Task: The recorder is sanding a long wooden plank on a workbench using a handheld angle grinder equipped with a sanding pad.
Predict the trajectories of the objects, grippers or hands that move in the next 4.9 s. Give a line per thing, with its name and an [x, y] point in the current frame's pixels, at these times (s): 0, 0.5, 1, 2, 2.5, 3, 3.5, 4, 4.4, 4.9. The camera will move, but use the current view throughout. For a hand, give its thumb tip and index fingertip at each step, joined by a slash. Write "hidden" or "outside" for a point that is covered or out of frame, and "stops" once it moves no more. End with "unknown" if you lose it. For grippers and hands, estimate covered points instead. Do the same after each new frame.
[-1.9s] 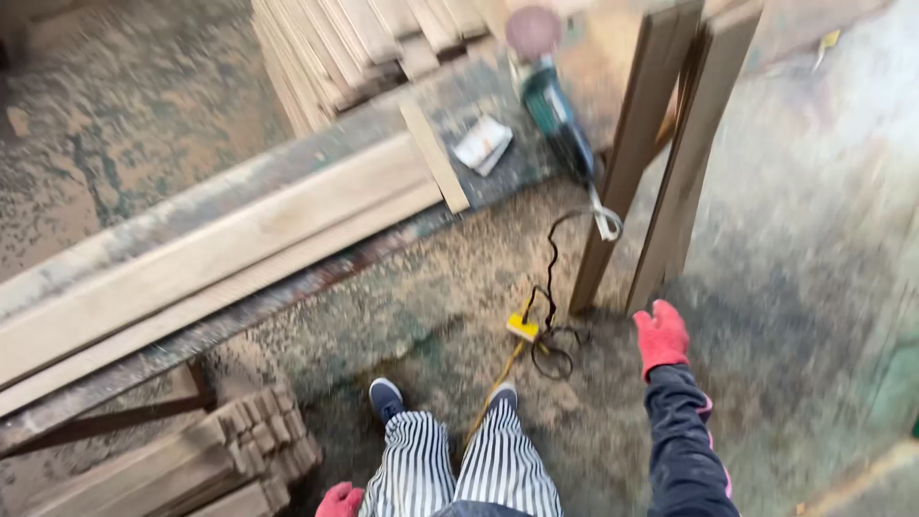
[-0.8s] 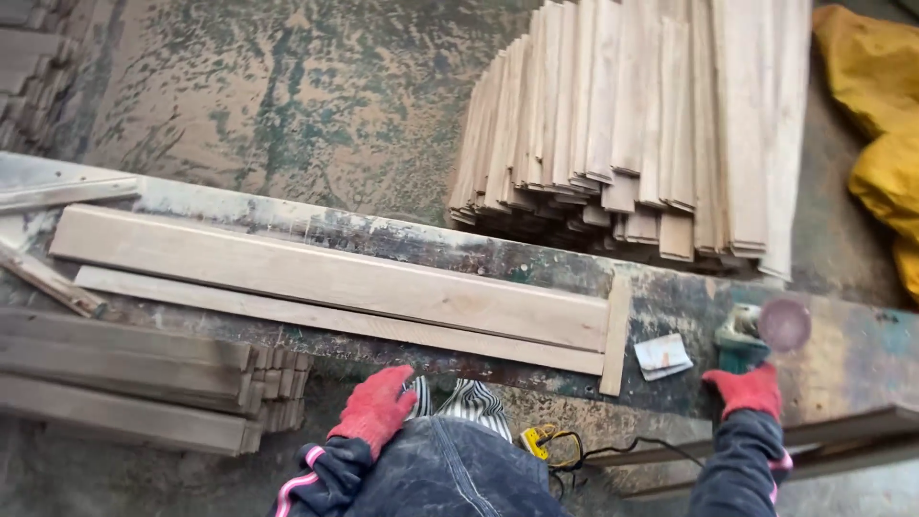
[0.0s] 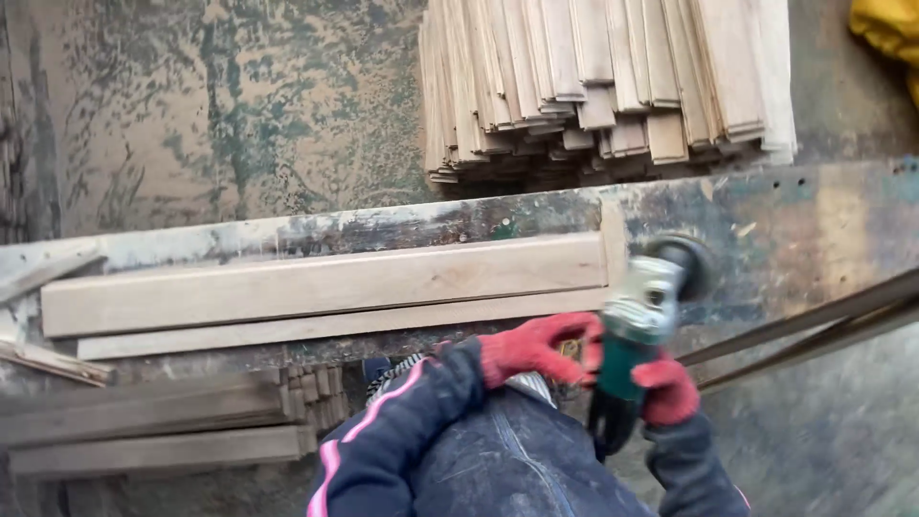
green angle grinder with sanding pad: [632, 342] [374, 339] [355, 345] [401, 325] [391, 318] [308, 275] [300, 277] [246, 277] [192, 271] [151, 267]
left hand: [576, 383]/[590, 346] [357, 379]/[380, 357] [299, 429]/[346, 369] [344, 365]/[371, 352] [359, 409]/[359, 364] [279, 337]/[284, 312] [246, 350]/[268, 317] [197, 335]/[217, 312] [150, 314]/[169, 301] [114, 294]/[130, 291]
right hand: [639, 379]/[597, 330] [355, 415]/[391, 384] [294, 463]/[350, 404] [310, 422]/[362, 398] [354, 415]/[397, 369] [278, 368]/[315, 329] [255, 366]/[301, 342] [199, 365]/[244, 334] [145, 358]/[192, 318] [110, 352]/[151, 308]

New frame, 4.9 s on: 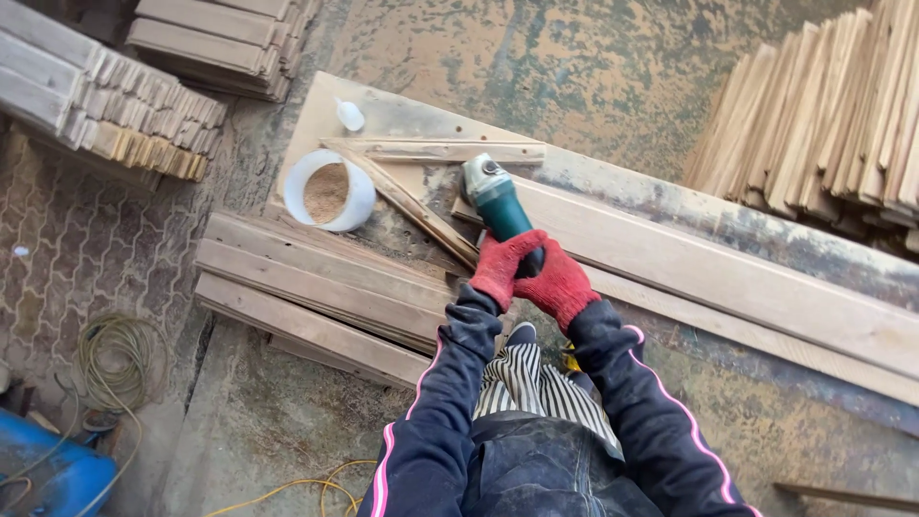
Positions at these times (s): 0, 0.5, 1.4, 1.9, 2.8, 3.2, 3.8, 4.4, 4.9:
green angle grinder with sanding pad: [498, 201] [671, 260] [587, 227] [482, 190] [496, 194] [491, 225] [740, 289] [651, 254] [483, 198]
left hand: [544, 232]/[519, 227] [720, 314]/[682, 291] [633, 267]/[601, 253] [524, 216]/[502, 215] [536, 225]/[516, 218] [538, 248]/[516, 244] [786, 357]/[743, 320] [694, 305]/[658, 279] [524, 225]/[503, 222]
right hand: [507, 286]/[538, 253] [645, 350]/[678, 325] [583, 314]/[615, 288] [494, 275]/[526, 243] [507, 283]/[538, 249] [509, 306]/[537, 268] [689, 375]/[728, 360] [623, 344]/[659, 321] [492, 285]/[525, 254]

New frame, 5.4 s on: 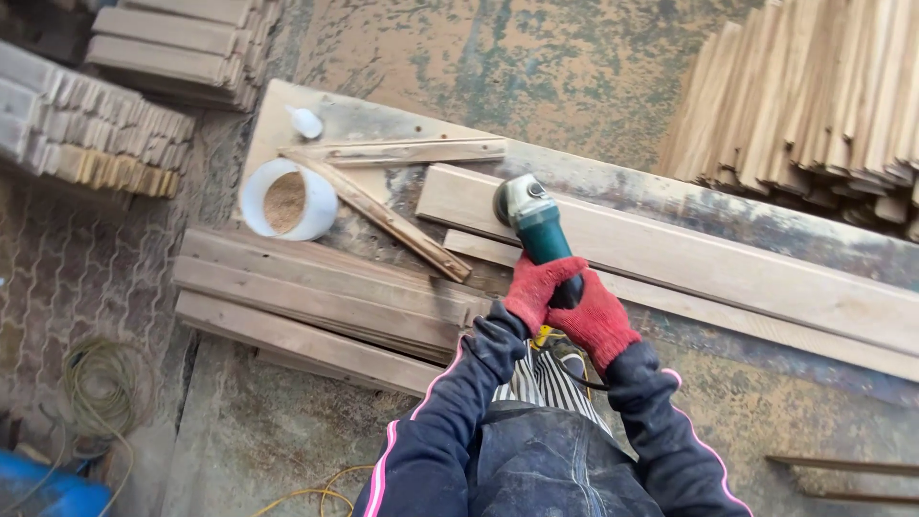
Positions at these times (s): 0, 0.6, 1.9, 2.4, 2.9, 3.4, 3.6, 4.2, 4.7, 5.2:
green angle grinder with sanding pad: [537, 225] [802, 318] [460, 195] [659, 263] [704, 297] [523, 240] [472, 228] [587, 257] [759, 319] [634, 277]
left hand: [585, 261]/[556, 249] [837, 385]/[791, 348] [502, 222]/[484, 220] [700, 313]/[668, 289] [738, 354]/[704, 323] [565, 277]/[540, 265] [513, 257]/[493, 252] [629, 297]/[603, 283] [791, 383]/[753, 347] [688, 327]/[654, 303]
right hand: [541, 312]/[575, 281] [725, 383]/[752, 382] [475, 283]/[506, 249] [629, 357]/[666, 332] [655, 380]/[690, 368] [521, 331]/[557, 298] [481, 317]/[513, 280] [579, 346]/[613, 317] [696, 391]/[730, 388] [614, 368]/[648, 339]

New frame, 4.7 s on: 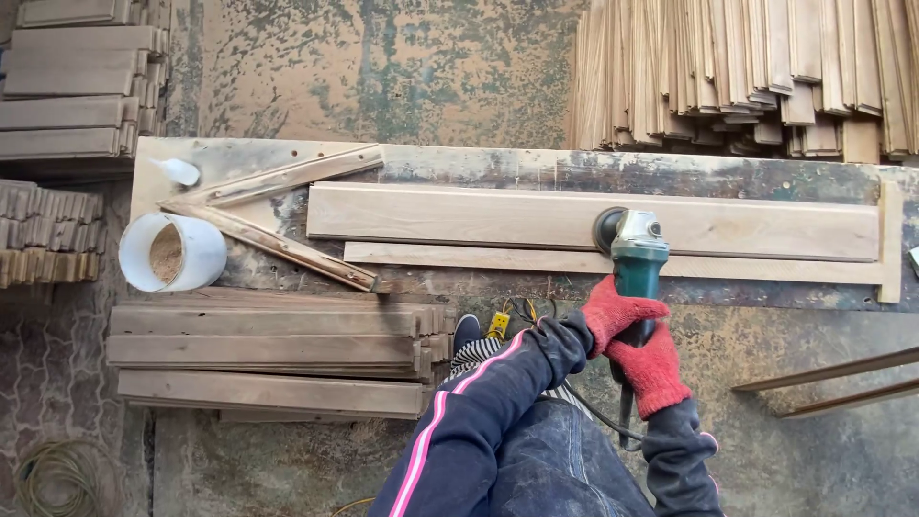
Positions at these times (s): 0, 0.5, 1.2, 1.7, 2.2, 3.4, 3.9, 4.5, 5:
green angle grinder with sanding pad: [638, 260] [516, 250] [625, 243] [469, 228] [328, 222] [596, 264] [445, 246] [388, 250] [565, 267]
left hand: [668, 312]/[637, 288] [564, 284]/[538, 270] [661, 293]/[632, 272] [506, 256]/[487, 248] [364, 232]/[357, 235] [618, 311]/[604, 295] [482, 271]/[466, 262] [427, 267]/[417, 264] [585, 315]/[572, 297]
right hand: [603, 343]/[637, 331] [521, 340]/[551, 305] [593, 333]/[628, 314] [477, 323]/[507, 287] [362, 301]/[388, 257] [583, 351]/[609, 333] [463, 338]/[491, 297] [418, 336]/[445, 293] [560, 356]/[583, 334]

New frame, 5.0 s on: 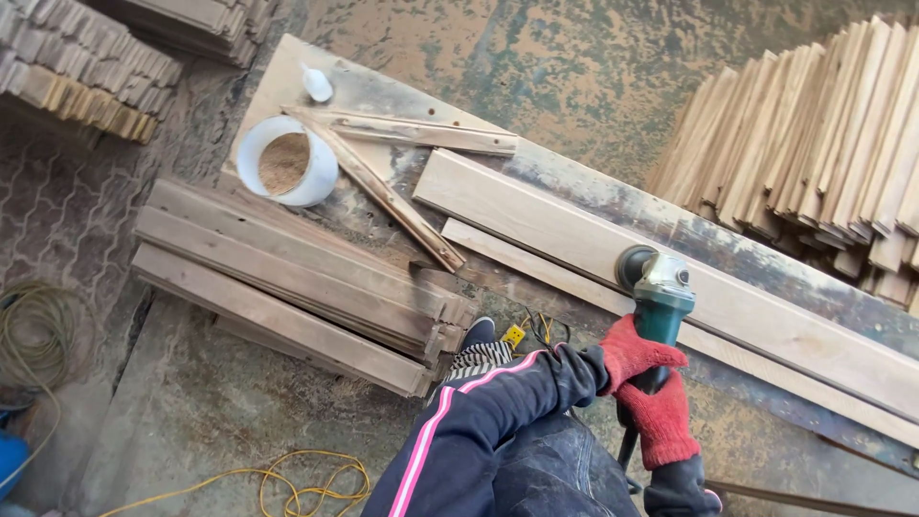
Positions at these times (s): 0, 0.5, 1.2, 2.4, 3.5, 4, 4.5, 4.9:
green angle grinder with sanding pad: [662, 306] [560, 220] [482, 186] [647, 289] [596, 258] [637, 272] [448, 198] [585, 256]
left hand: [679, 360]/[660, 337] [598, 258]/[572, 244] [517, 215]/[499, 209] [663, 339]/[645, 317] [629, 303]/[606, 285] [668, 327]/[640, 300] [478, 228]/[460, 226] [619, 307]/[599, 292]
right hand: [619, 386]/[644, 374] [534, 311]/[572, 287] [477, 280]/[515, 251] [602, 370]/[634, 359] [562, 348]/[603, 325] [583, 357]/[624, 341] [446, 284]/[483, 254] [560, 340]/[595, 320]

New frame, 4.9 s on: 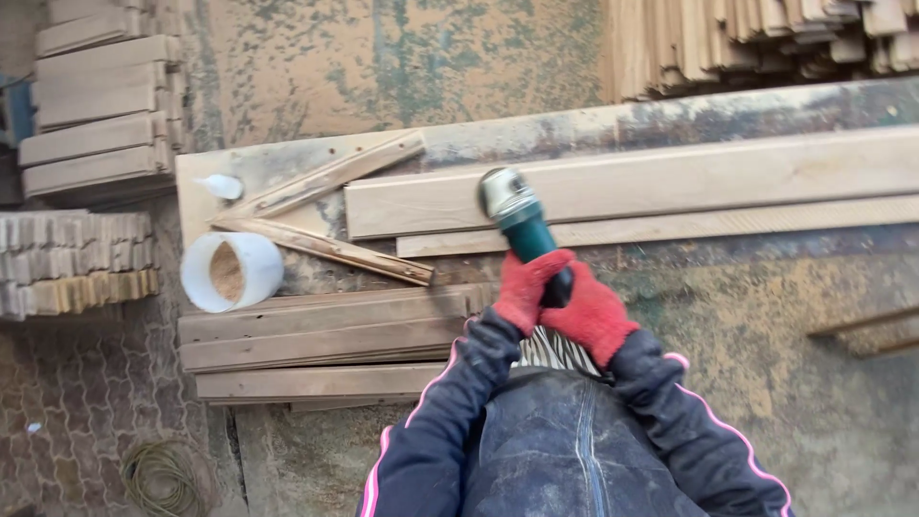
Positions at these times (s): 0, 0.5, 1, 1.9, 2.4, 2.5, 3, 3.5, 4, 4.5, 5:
green angle grinder with sanding pad: [521, 223] [660, 202] [562, 195] [644, 185] [687, 198] [706, 200] [548, 216] [715, 188] [685, 203] [697, 217] [669, 221]
left hand: [573, 254]/[552, 248] [710, 248]/[674, 232] [615, 224]/[587, 219] [704, 223]/[662, 214] [752, 244]/[705, 226] [762, 252]/[716, 234] [604, 241]/[574, 236] [772, 235]/[727, 216] [739, 251]/[697, 234] [754, 269]/[712, 246] [714, 268]/[675, 249]
right hand: [541, 311]/[568, 272] [621, 292]/[660, 269] [582, 273]/[598, 235] [644, 274]/[668, 243] [669, 290]/[698, 264] [674, 293]/[704, 272] [570, 300]/[593, 264] [690, 285]/[715, 266] [651, 297]/[675, 272] [664, 308]/[692, 288] [648, 312]/[680, 287]

